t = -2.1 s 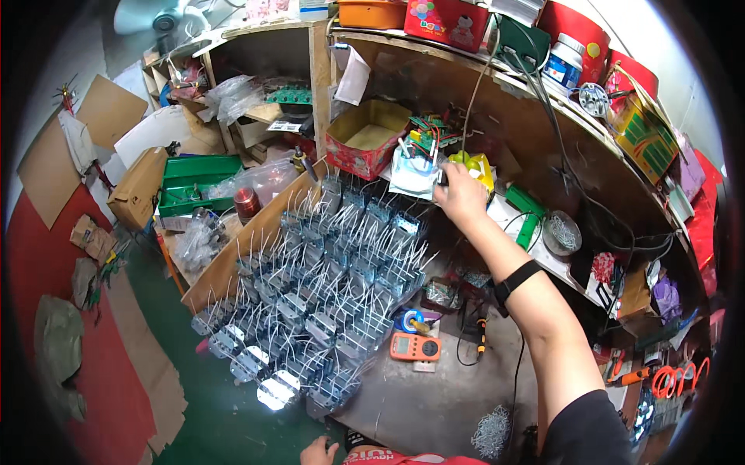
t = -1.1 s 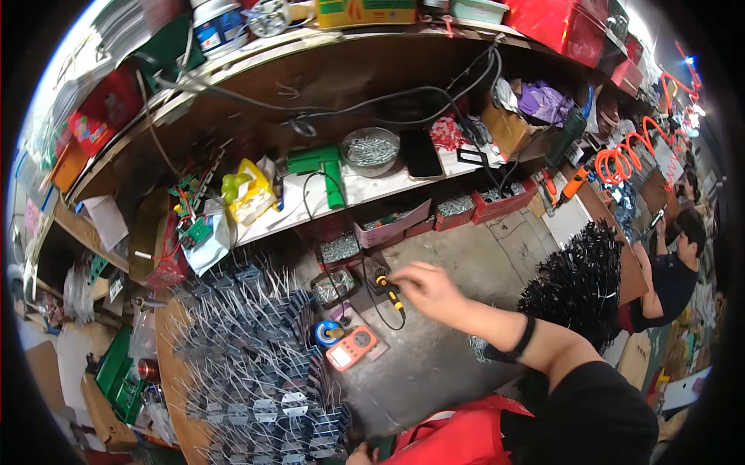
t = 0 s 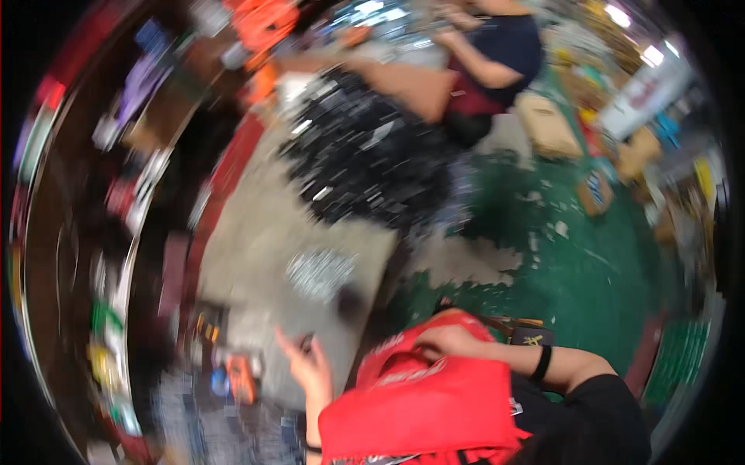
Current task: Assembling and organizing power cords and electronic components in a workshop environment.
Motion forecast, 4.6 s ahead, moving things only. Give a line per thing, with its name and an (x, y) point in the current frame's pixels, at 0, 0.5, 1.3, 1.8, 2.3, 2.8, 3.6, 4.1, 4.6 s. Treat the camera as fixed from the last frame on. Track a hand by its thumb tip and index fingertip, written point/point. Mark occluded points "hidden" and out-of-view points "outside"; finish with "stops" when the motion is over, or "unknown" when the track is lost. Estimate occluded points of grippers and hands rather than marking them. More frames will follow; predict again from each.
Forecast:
left hand: (318, 341)/(280, 328) (505, 284)/(497, 273) (569, 114)/(567, 115) (540, 63)/(538, 64) (543, 30)/(543, 31) (533, 21)/(534, 21) (569, 35)/(569, 36) (565, 40)/(563, 41) (596, 46)/(596, 50)
right hand: (427, 353)/(418, 346) (538, 272)/(533, 266) (581, 103)/(581, 106) (561, 49)/(559, 49) (551, 17)/(552, 18) (549, 5)/(550, 5) (583, 27)/(582, 29) (617, 93)/(614, 94) (601, 65)/(602, 69)

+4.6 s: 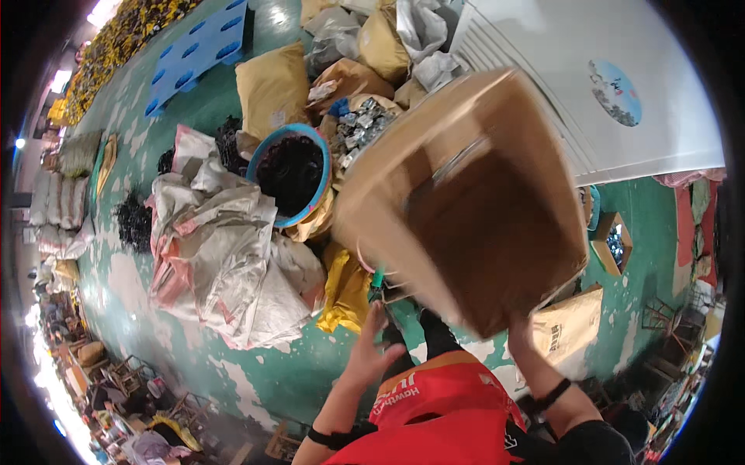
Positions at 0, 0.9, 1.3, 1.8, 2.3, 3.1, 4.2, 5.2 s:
empty cardboard box: (466, 203) (352, 339) (357, 339) (356, 347) (358, 354) (357, 393) (385, 394) hidden
white-lined brown sack with blue stripes: hidden (464, 115) (464, 115) (466, 113) (458, 117) (470, 137) stops
left hand: (401, 343)/(382, 313) (343, 403)/(345, 405) (342, 398)/(349, 397) (353, 359)/(358, 360) (354, 362)/(358, 363) (363, 441)/(369, 434) (380, 431)/(378, 427) (585, 366)/(586, 358)
right hand: (508, 309)/(512, 297) (433, 372)/(440, 341) (434, 366)/(432, 345) (458, 158)/(469, 138) (441, 164)/(436, 158) (502, 315)/(496, 314) (527, 405)/(525, 401) (532, 378)/(531, 374)

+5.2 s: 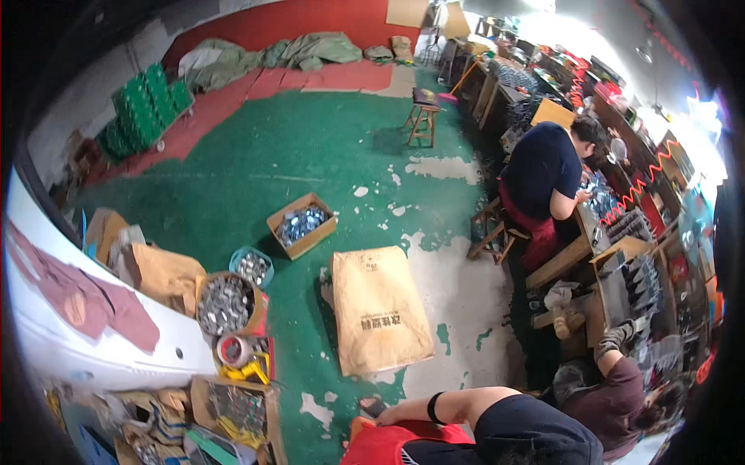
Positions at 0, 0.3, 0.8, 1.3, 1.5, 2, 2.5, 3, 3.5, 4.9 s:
left hand: (342, 359)/(341, 349) (327, 352)/(326, 340) (310, 429)/(303, 420) (291, 453)/(296, 454) (268, 427)/(273, 430) (263, 416)/(270, 417) (299, 420)/(306, 421) (266, 410)/(274, 412) (267, 412)/(274, 413) (257, 346)/(256, 348)
right hand: (372, 399)/(371, 396) (387, 413)/(385, 412) (365, 410)/(375, 410) (355, 388)/(359, 385) (339, 372)/(342, 368) (280, 325)/(284, 324) (260, 326)/(260, 325) (251, 319)/(253, 315) (252, 308)/(250, 307) (330, 262)/(334, 266)

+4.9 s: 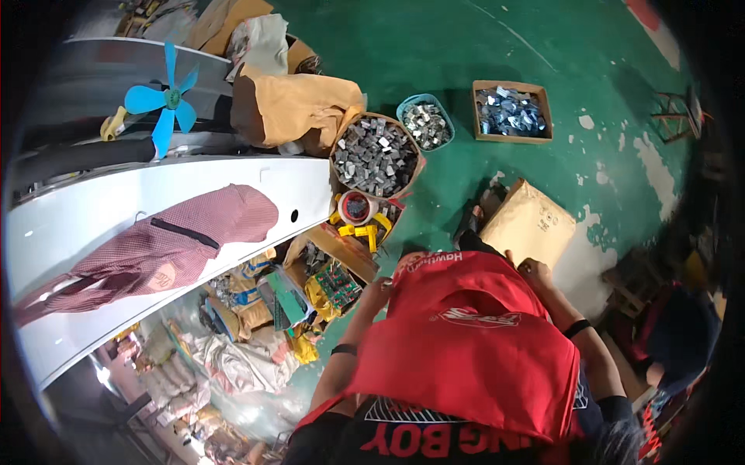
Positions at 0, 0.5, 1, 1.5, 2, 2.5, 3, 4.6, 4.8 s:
tall brown paper sack: (297, 110) (297, 110) (281, 98) (299, 93) (321, 95) (338, 104) (263, 113) hidden hidden
left hand: (390, 286)/(388, 280) (325, 194)/(313, 187) (319, 99)/(305, 99) (365, 90)/(357, 76) (401, 88)/(402, 88) (386, 121)/(383, 123) (276, 139)/(272, 137) (510, 4)/(509, 5) outside
right hand: (518, 266)/(518, 266) (541, 208)/(544, 215) (552, 129)/(553, 134) (550, 108)/(550, 112) (557, 116)/(560, 122) (547, 109)/(550, 118) (547, 104)/(547, 108) (622, 79)/(618, 84) (636, 65)/(634, 69)

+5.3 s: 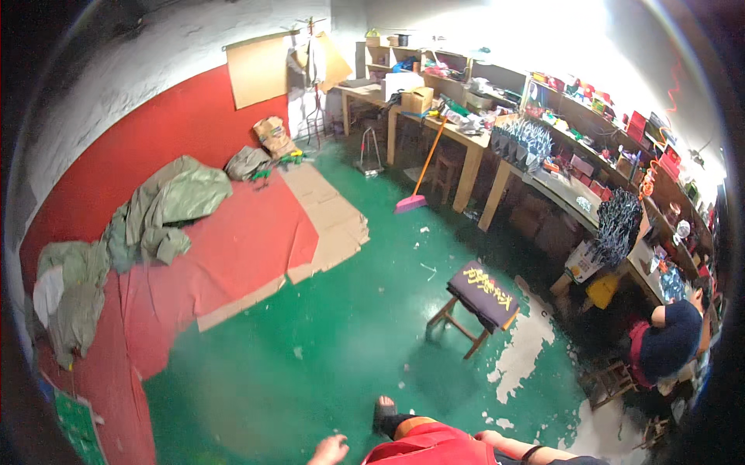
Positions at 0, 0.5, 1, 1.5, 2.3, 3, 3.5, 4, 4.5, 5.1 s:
left hand: (347, 445)/(345, 437) (329, 343)/(330, 338) (341, 252)/(339, 260) (368, 202)/(367, 205) (384, 172)/(383, 176) (379, 193)/(377, 196) (408, 226)/(407, 229) (558, 279)/(563, 287) (701, 313)/(707, 316) unknown
right hand: (469, 445)/(473, 444) (424, 334)/(424, 336) (406, 274)/(407, 277) (415, 208)/(413, 212) (412, 221)/(411, 225) (354, 245)/(353, 247) (345, 268)/(342, 277) (389, 318)/(388, 321) (476, 442)/(475, 442) outside

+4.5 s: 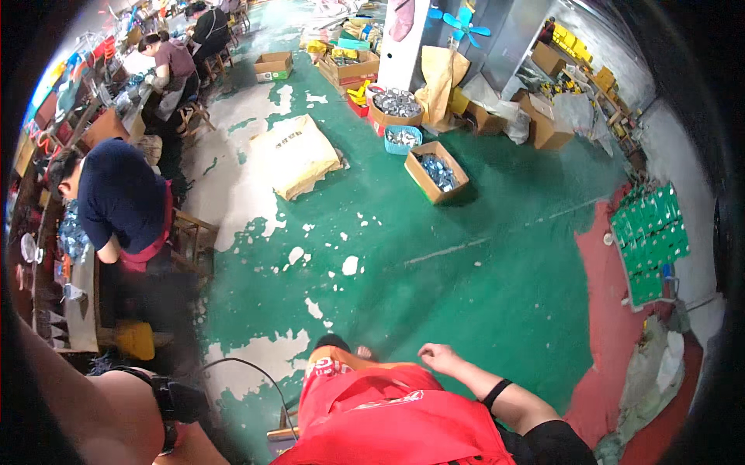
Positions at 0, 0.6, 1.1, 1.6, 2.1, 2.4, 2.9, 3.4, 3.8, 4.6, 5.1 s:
green basket of circuit boards: (353, 44) (353, 44) (353, 44) (353, 44) (353, 44) (353, 44) (353, 44) (353, 44) (353, 45) (350, 53) (327, 34)
left hand: (89, 324)/(73, 278) (233, 21)/(226, 13) outside outside (311, 17)/(314, 15) (303, 15)/(305, 15) (304, 7)/(305, 7) (314, 16)/(318, 16) (305, 23)/(308, 25) (307, 26)/(310, 28) (300, 24)/(301, 26)
right hand: (424, 356)/(421, 353) (415, 234)/(414, 232) (409, 110)/(409, 114) (373, 68)/(373, 71) (358, 57)/(359, 60) (342, 37)/(343, 40) (338, 42)/(339, 44) (336, 40)/(333, 45) (341, 50)/(337, 55) (331, 59)/(333, 62) (309, 41)/(310, 44)

